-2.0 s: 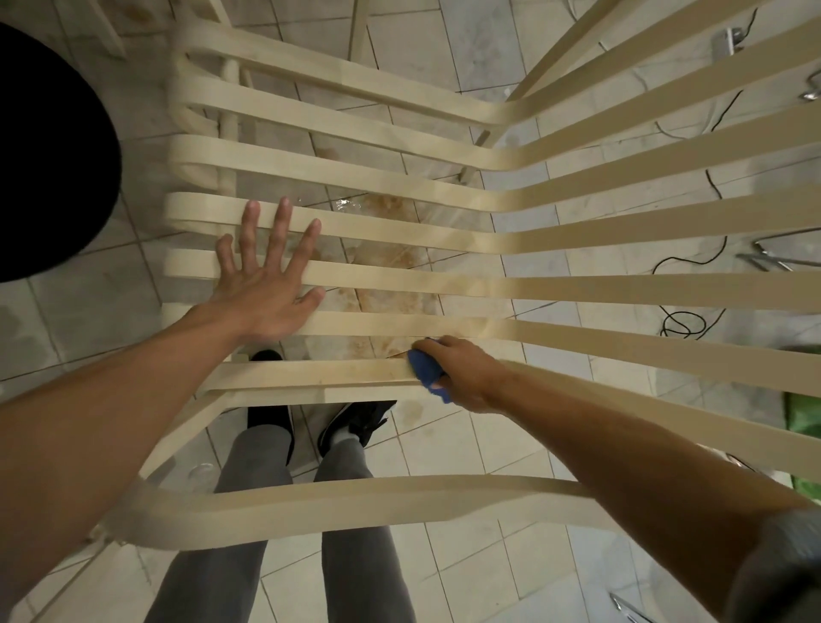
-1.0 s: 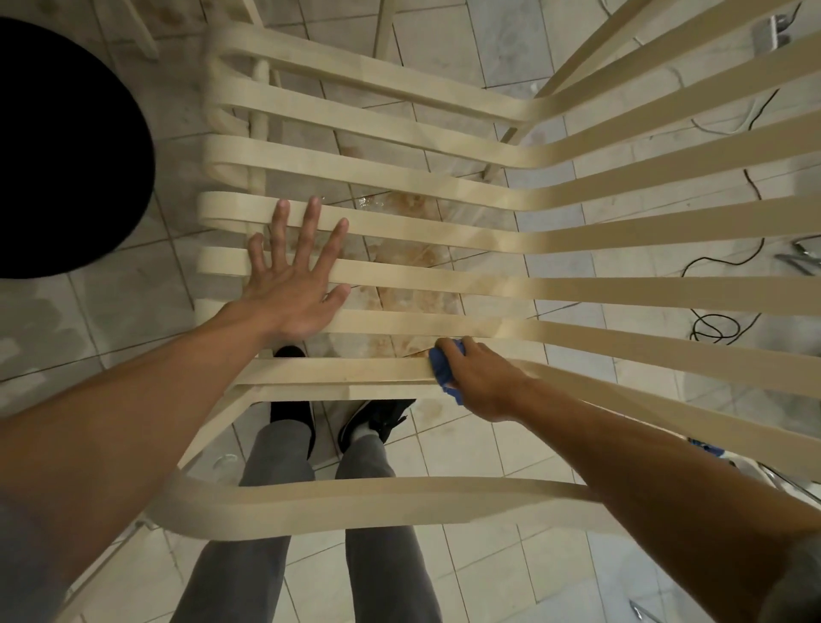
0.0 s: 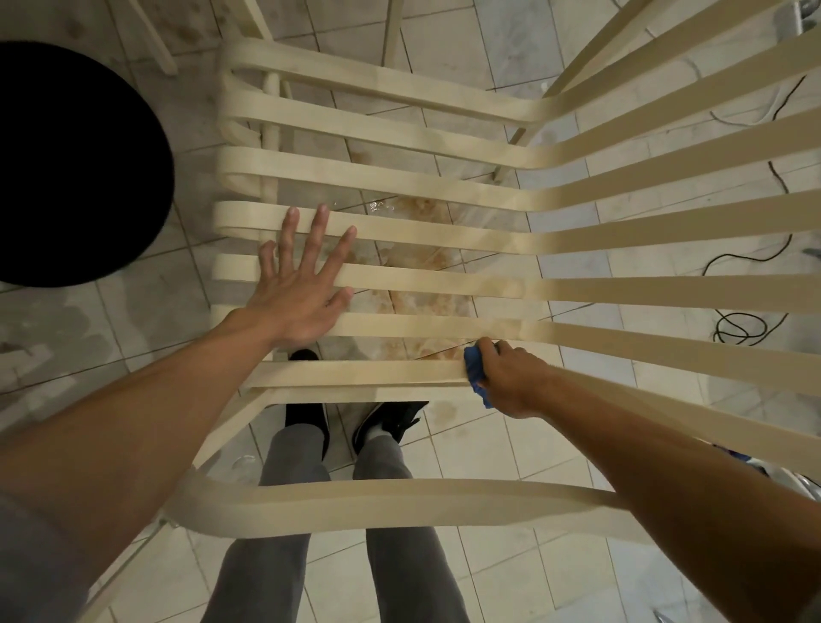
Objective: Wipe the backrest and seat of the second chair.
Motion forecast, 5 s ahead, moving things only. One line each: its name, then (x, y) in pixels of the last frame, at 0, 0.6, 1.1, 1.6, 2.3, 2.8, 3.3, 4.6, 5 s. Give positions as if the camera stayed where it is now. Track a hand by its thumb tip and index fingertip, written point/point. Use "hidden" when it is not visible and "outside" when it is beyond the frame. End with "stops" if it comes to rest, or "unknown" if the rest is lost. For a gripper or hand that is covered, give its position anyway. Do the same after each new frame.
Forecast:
blue cleaning cloth: (477, 370) (369, 372) (493, 372) (366, 372) (290, 375) (239, 373) (386, 376) (585, 420) outside
left hand: (351, 290)/(350, 228) (346, 287)/(348, 227) (324, 276)/(336, 230) (210, 343)/(230, 348) (185, 331)/(221, 344) (189, 331)/(229, 345) (195, 329)/(224, 344) (392, 345)/(434, 365) unknown
right hand: (478, 388)/(481, 360) (370, 383)/(365, 350) (492, 385)/(489, 351) (362, 386)/(359, 355) (280, 381)/(281, 358) (230, 378)/(243, 357) (380, 377)/(377, 360) (598, 394)/(634, 333) unknown

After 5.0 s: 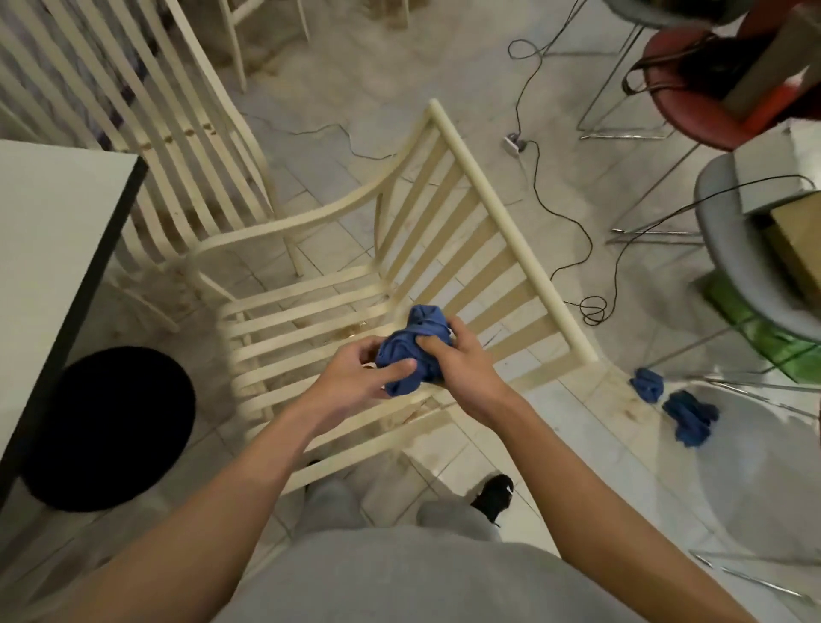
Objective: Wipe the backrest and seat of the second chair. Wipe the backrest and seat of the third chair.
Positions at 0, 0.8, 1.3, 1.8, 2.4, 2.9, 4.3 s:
blue cleaning cloth: (413, 348) (523, 266) (450, 171) (410, 79) (323, 3) outside (63, 65)
left hand: (412, 364)/(404, 347) (527, 271)/(515, 259) (465, 174)/(442, 168) (413, 84)/(401, 60) (338, 44)/(333, 20) outside/(184, 5) (59, 69)/(61, 70)
right hand: (419, 335)/(420, 316) (550, 243)/(530, 240) (452, 130)/(442, 160) (406, 65)/(395, 78) outside outside (38, 44)/(42, 60)

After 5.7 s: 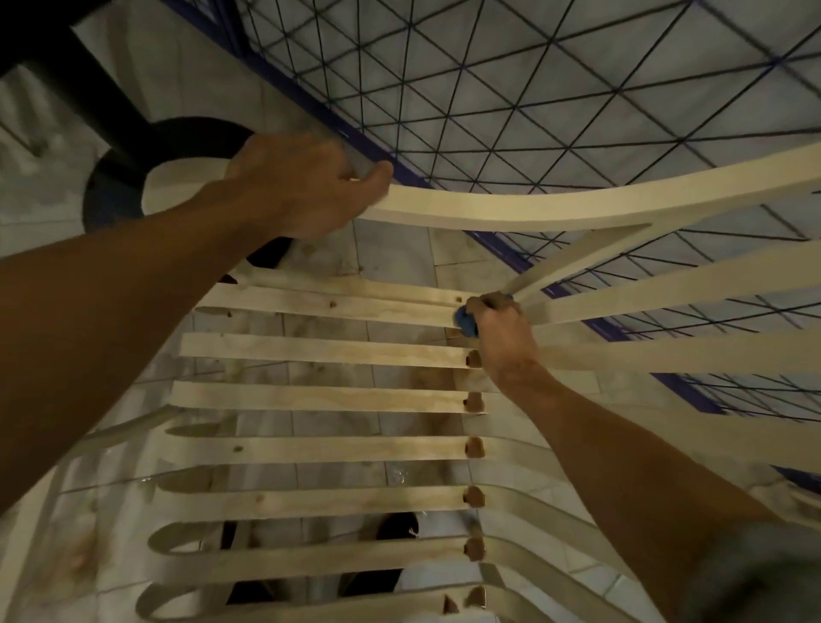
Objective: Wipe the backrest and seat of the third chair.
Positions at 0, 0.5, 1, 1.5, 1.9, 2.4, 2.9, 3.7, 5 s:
blue cleaning cloth: (468, 319) (406, 305) (412, 296) (460, 311) (379, 304) (460, 312) (394, 314) (430, 311) (326, 306)
left hand: (391, 175)/(348, 187) (387, 179)/(353, 191) (389, 165)/(332, 194) (387, 161)/(344, 203) (385, 162)/(347, 187) (386, 163)/(349, 186) (388, 163)/(343, 192) (226, 133)/(226, 192) (253, 139)/(245, 195)
right hand: (479, 333)/(470, 315) (423, 313)/(419, 291) (418, 305)/(424, 290) (479, 321)/(472, 300) (395, 312)/(368, 300) (474, 340)/(462, 298) (409, 331)/(401, 315) (441, 325)/(434, 309) (344, 325)/(334, 299)

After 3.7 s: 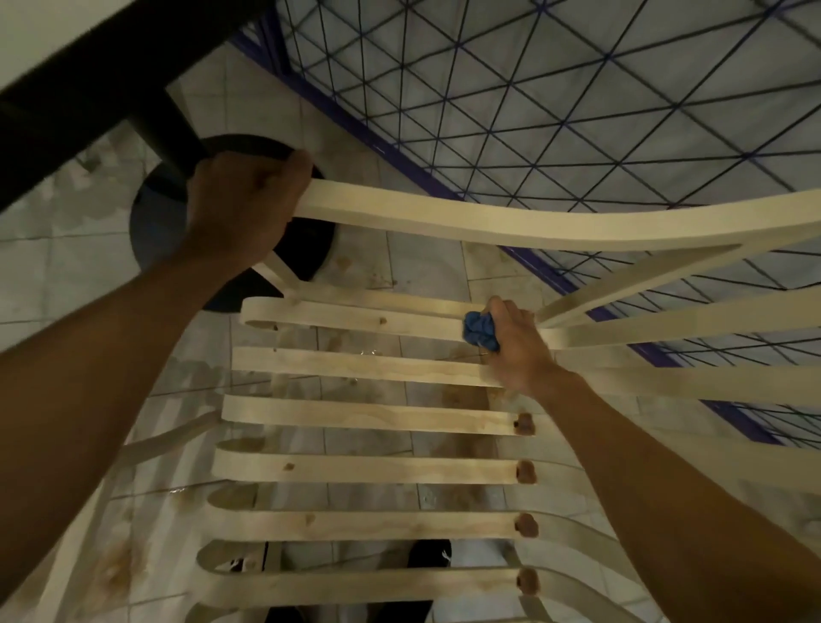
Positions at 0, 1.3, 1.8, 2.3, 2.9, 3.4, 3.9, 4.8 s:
blue cleaning cloth: (481, 329) (377, 322) (306, 306) (308, 321) (307, 303) (295, 306) (341, 313) (310, 361)
left hand: (302, 152)/(295, 209) (329, 157)/(314, 212) (329, 157)/(315, 210) (300, 326)/(301, 292) (290, 319)/(292, 284) (272, 322)/(281, 280) (337, 327)/(348, 304) (315, 380)/(316, 361)
right hand: (491, 344)/(486, 327) (394, 341)/(385, 315) (320, 334)/(315, 281) (304, 315)/(298, 299) (450, 372)/(441, 332) (433, 353)/(432, 326) (425, 341)/(417, 318) (420, 368)/(418, 316)

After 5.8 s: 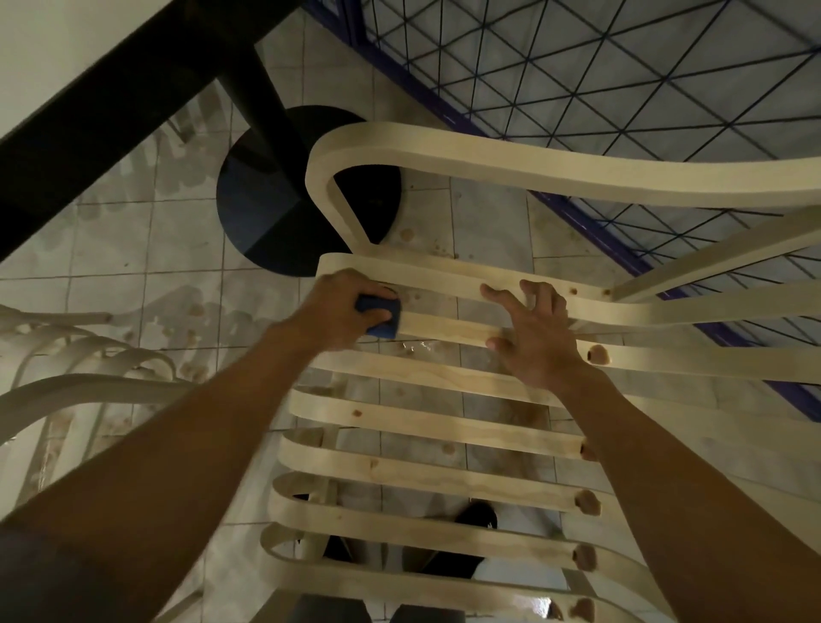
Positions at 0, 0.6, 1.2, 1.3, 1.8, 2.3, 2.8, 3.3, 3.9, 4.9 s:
blue cleaning cloth: (378, 316) (335, 305) (365, 312) (342, 307) (421, 323) (532, 323) (609, 333) (567, 325) (580, 338) (524, 333)
left hand: (384, 315)/(390, 297) (341, 316)/(352, 289) (368, 327)/(377, 299) (346, 323)/(359, 296) (419, 333)/(425, 302) (465, 309)/(463, 263) (427, 320)/(418, 261) stops
right hand: (488, 336)/(487, 283) (490, 336)/(487, 283) (493, 336)/(487, 282) (493, 337)/(486, 284) (490, 315)/(488, 280) (532, 311)/(547, 289) (606, 372)/(614, 328) (546, 354)/(554, 332) (593, 359)/(579, 347) (538, 338)/(514, 339)

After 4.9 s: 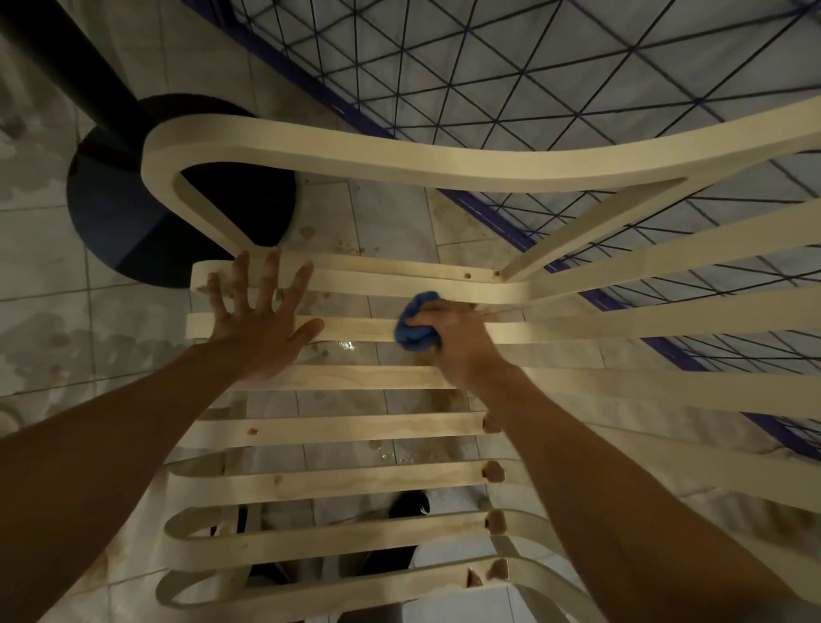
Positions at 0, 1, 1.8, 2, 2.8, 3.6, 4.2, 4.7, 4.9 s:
blue cleaning cloth: (417, 322) (334, 320) (323, 323) (334, 326) (508, 344) (430, 350) (462, 364) (468, 375) (467, 372)
left hand: (319, 322)/(304, 261) (313, 316)/(306, 266) (306, 309)/(303, 260) (298, 308)/(303, 261) (331, 322)/(317, 264) stops
right hand: (431, 325)/(407, 330) (349, 344)/(328, 320) (344, 345)/(319, 317) (360, 343)/(332, 319) (520, 367)/(518, 339) (431, 357)/(432, 349) (465, 373)/(466, 366) (478, 387)/(457, 377) (486, 379)/(467, 374)

